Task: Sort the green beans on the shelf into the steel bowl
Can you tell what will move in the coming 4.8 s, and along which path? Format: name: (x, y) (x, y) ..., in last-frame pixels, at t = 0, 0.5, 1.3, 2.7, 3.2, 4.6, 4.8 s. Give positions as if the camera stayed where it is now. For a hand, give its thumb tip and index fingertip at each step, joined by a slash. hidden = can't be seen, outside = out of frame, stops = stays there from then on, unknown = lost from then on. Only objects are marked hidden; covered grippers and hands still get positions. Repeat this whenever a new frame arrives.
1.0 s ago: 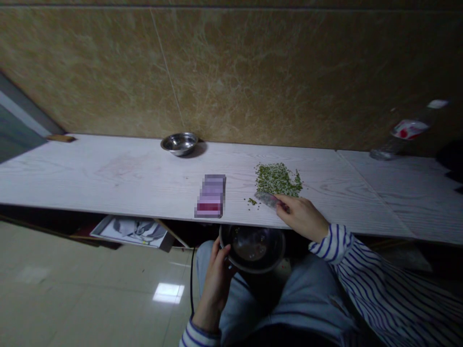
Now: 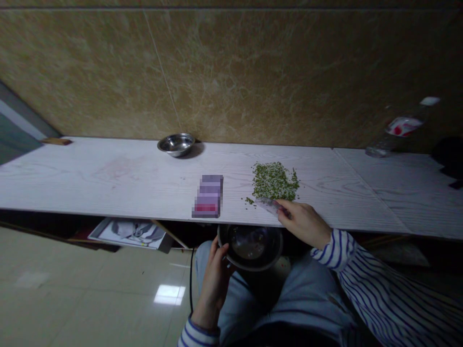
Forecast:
large steel bowl: (250, 246) (246, 243) (238, 243) (250, 244) (259, 247) (276, 254) (279, 254)
small knife with red handle: (274, 207) (260, 199) (239, 194) (257, 204) (258, 216) (307, 206) (298, 206)
left hand: (227, 242)/(225, 233) (224, 241)/(220, 231) (217, 241)/(214, 230) (228, 241)/(225, 229) (237, 244)/(232, 230) (255, 255)/(246, 240) (257, 254)/(248, 239)
right hand: (280, 210)/(272, 206) (266, 201)/(257, 198) (248, 196)/(242, 194) (267, 205)/(260, 202) (269, 219)/(260, 217) (315, 207)/(305, 207) (305, 207)/(295, 206)

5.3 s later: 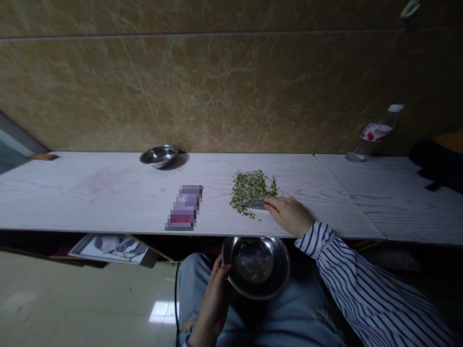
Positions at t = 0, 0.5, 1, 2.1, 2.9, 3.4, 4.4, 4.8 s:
large steel bowl: (255, 265) (257, 266) (260, 266) (256, 263) (250, 261) (248, 261) (245, 260) (244, 261)
small knife with red handle: (260, 204) (268, 213) (281, 215) (273, 217) (266, 214) (262, 214) (259, 216) (255, 214)
left hand: (231, 263)/(227, 249) (232, 264)/(229, 250) (234, 262)/(232, 248) (233, 262)/(231, 248) (226, 261)/(225, 247) (224, 261)/(222, 247) (221, 260)/(218, 245) (219, 261)/(217, 246)
right hand: (267, 204)/(261, 204) (274, 213)/(268, 211) (288, 217)/(282, 215) (280, 220)/(275, 219) (272, 216)/(266, 214) (269, 215)/(263, 213) (267, 216)/(260, 214) (262, 216)/(255, 213)

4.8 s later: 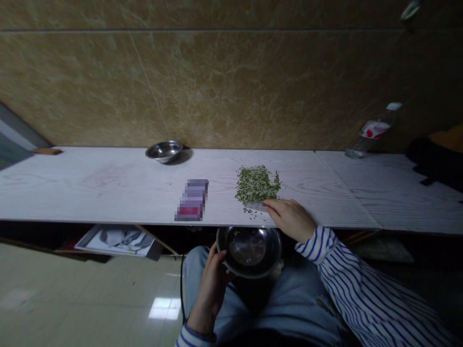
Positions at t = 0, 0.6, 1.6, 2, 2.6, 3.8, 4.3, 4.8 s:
large steel bowl: (250, 250) (251, 250) (259, 252) (260, 253) (260, 251) (267, 254) stops
small knife with red handle: (260, 206) (254, 214) (260, 219) (265, 222) (296, 202) (294, 209) (298, 214) (294, 208)
left hand: (227, 250)/(223, 237) (228, 249)/(225, 237) (236, 252)/(233, 237) (236, 252)/(233, 238) (238, 249)/(233, 235) (245, 249)/(241, 238) stops
right hand: (267, 207)/(260, 205) (261, 213)/(254, 212) (267, 222)/(262, 222) (274, 225)/(268, 224) (302, 204)/(296, 203) (301, 211)/(294, 211) (305, 217)/(298, 217) (302, 210)/(295, 210)

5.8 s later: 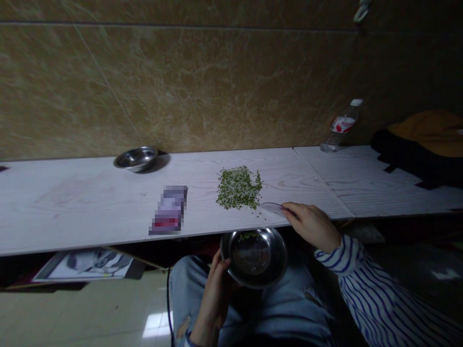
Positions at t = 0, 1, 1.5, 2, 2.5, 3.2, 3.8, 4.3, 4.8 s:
large steel bowl: (254, 256) (252, 255) (251, 255) (250, 255) (247, 255) (254, 254) (249, 255) stops
small knife with red handle: (279, 208) (270, 208) (267, 208) (263, 208) (257, 209) (270, 211) (244, 231) (271, 201) (243, 198)
left hand: (230, 256)/(227, 244) (228, 256)/(224, 244) (227, 257)/(224, 244) (226, 257)/(223, 243) (223, 257)/(219, 243) (230, 255)/(227, 242) (226, 256)/(224, 242) (220, 256)/(217, 244) (221, 256)/(218, 243)
right hand: (285, 211)/(278, 210) (276, 209)/(270, 209) (274, 209)/(267, 210) (270, 209)/(264, 209) (264, 210)/(257, 208) (276, 214)/(269, 212) (252, 232)/(245, 231) (277, 205)/(271, 203) (250, 199)/(243, 198)

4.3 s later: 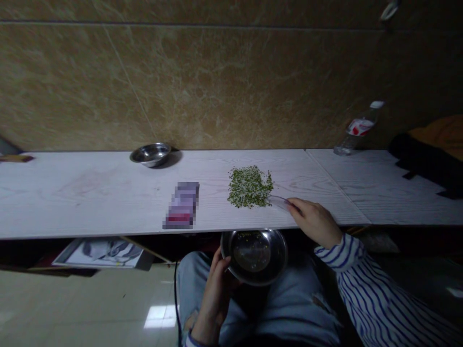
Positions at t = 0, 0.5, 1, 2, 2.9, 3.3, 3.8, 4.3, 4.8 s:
large steel bowl: (254, 254) (255, 256) (255, 254) (265, 254) (271, 255) stops
small knife with red handle: (283, 202) (254, 198) (260, 187) (288, 194) (290, 210) (279, 214) (292, 220) (288, 221) (286, 221)
left hand: (230, 254)/(226, 242) (231, 254)/(227, 242) (232, 251)/(227, 240) (241, 250)/(237, 239) (247, 252)/(243, 240) stops
right hand: (289, 207)/(283, 204) (261, 199)/(254, 198) (264, 187)/(258, 186) (293, 198)/(287, 196) (296, 213)/(289, 211) (287, 217)/(280, 215) (299, 224)/(291, 222) (295, 225)/(287, 223) (292, 223)/(285, 221)

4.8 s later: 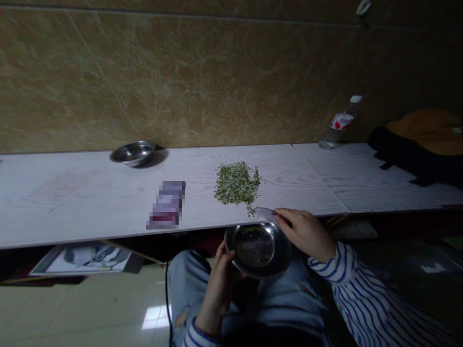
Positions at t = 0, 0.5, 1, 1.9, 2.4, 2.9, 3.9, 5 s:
large steel bowl: (258, 248) (257, 248) (254, 248) (253, 248) (252, 248) (251, 248) (247, 247) (252, 254)
small knife with red handle: (271, 214) (270, 212) (263, 212) (268, 209) (268, 208) (260, 209) (262, 208) (261, 212)
left hand: (234, 249)/(231, 236) (233, 249)/(231, 237) (231, 248)/(228, 236) (229, 248)/(226, 236) (229, 248)/(226, 236) (228, 248)/(225, 236) (225, 248)/(222, 237) (226, 258)/(224, 242)
right hand: (277, 216)/(270, 214) (275, 214)/(268, 213) (271, 215)/(263, 213) (274, 212)/(268, 210) (273, 210)/(267, 209) (267, 210)/(259, 209) (268, 209)/(261, 208) (267, 218)/(260, 215)

